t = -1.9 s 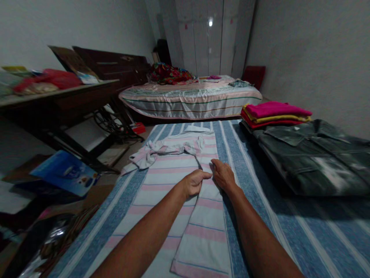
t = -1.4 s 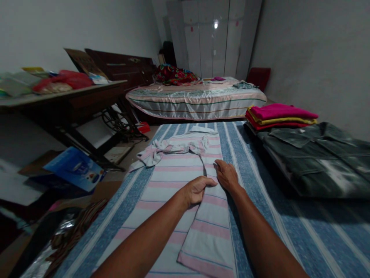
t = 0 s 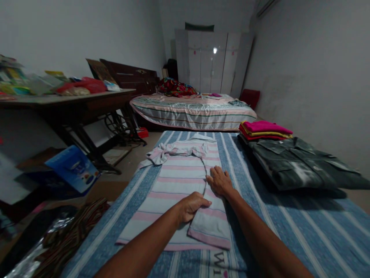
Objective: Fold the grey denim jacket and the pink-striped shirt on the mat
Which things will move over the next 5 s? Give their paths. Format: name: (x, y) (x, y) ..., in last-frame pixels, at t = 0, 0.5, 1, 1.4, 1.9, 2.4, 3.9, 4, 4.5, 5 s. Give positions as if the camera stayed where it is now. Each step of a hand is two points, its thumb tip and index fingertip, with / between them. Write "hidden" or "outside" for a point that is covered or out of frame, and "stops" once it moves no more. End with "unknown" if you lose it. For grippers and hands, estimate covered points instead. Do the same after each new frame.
left hand: (213, 207)/(209, 205) (213, 211)/(211, 210) (212, 217)/(210, 216) (214, 220)/(207, 220) (209, 223)/(203, 222) (195, 215)/(194, 216) (222, 175)/(220, 168) (223, 176)/(220, 169) (224, 176)/(220, 168) (228, 182)/(223, 171)
right hand: (207, 177)/(211, 169) (207, 184)/(213, 175) (206, 193)/(213, 180) (207, 200)/(215, 185) (207, 211)/(214, 194) (201, 222)/(209, 201) (200, 224)/(207, 204) unknown

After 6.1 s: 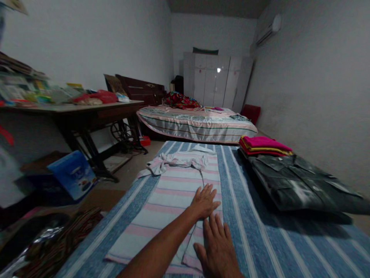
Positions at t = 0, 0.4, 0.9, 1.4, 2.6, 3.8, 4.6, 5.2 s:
left hand: (219, 203)/(217, 191) (215, 206)/(214, 193) (213, 208)/(213, 198) (213, 208)/(213, 197) (217, 255)/(213, 221) (218, 267)/(212, 224) (208, 203)/(213, 196) (218, 175)/(220, 174)

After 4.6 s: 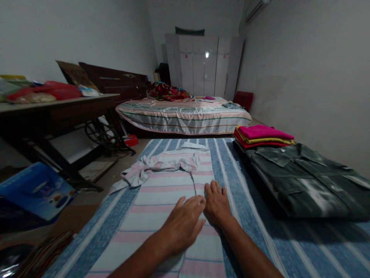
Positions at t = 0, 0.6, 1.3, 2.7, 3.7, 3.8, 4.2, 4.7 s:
left hand: (200, 222)/(206, 210) (212, 178)/(214, 175) (214, 170)/(213, 165) (216, 159)/(212, 154) (170, 172)/(170, 170) (165, 176)/(166, 172) (147, 177)/(147, 169) (144, 176)/(151, 174)

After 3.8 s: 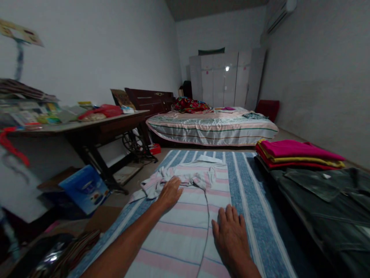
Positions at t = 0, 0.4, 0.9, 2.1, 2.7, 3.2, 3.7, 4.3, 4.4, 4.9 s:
pink-striped shirt: (186, 217) (185, 218) (184, 221) (186, 214) (187, 212) (189, 208) stops
left hand: (181, 189)/(182, 184) (164, 189)/(165, 180) (161, 188)/(168, 187) (180, 191)/(176, 194) (181, 187)/(175, 192) (180, 182)/(174, 188) (174, 180)/(169, 185) (175, 181)/(176, 181) (177, 181)/(178, 182) (177, 185)/(175, 185)
right hand: (217, 222)/(221, 210) (217, 223)/(221, 212) (217, 223)/(221, 212) (219, 226)/(223, 214) (198, 189)/(198, 184) (202, 189)/(198, 187) (202, 188)/(202, 187) (201, 188)/(201, 186) stops

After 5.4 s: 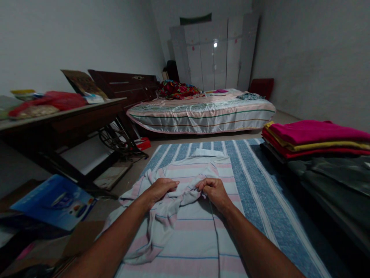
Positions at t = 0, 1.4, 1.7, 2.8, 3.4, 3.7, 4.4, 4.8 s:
left hand: (181, 183)/(177, 188) (192, 182)/(188, 181) (196, 176)/(192, 177) (196, 172)/(197, 173) (211, 165)/(208, 164) (213, 167)/(212, 165) (212, 162)/(210, 157) (208, 163)/(207, 159)
right hand: (203, 190)/(199, 191) (210, 174)/(213, 170) (217, 171)/(218, 168) (225, 167)/(226, 165) (226, 166)/(227, 165) (226, 166)/(227, 165) (227, 162)/(225, 165) (226, 162)/(225, 164)

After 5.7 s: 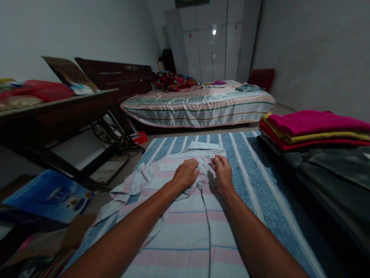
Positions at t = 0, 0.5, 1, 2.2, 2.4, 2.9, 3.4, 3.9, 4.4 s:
left hand: (198, 171)/(200, 167) (168, 208)/(172, 192) (161, 212)/(170, 214) (200, 191)/(201, 195) (203, 195)/(205, 199) (204, 198)/(207, 203) (206, 201)/(210, 207) (158, 188)/(156, 191) (149, 211)/(144, 212)
right hand: (216, 158)/(215, 157) (203, 176)/(200, 168) (202, 174)/(203, 167) (208, 172)/(203, 166) (209, 171)/(203, 166) (207, 171)/(203, 165) (203, 173)/(203, 167) (201, 175)/(202, 171) (201, 177)/(203, 173)

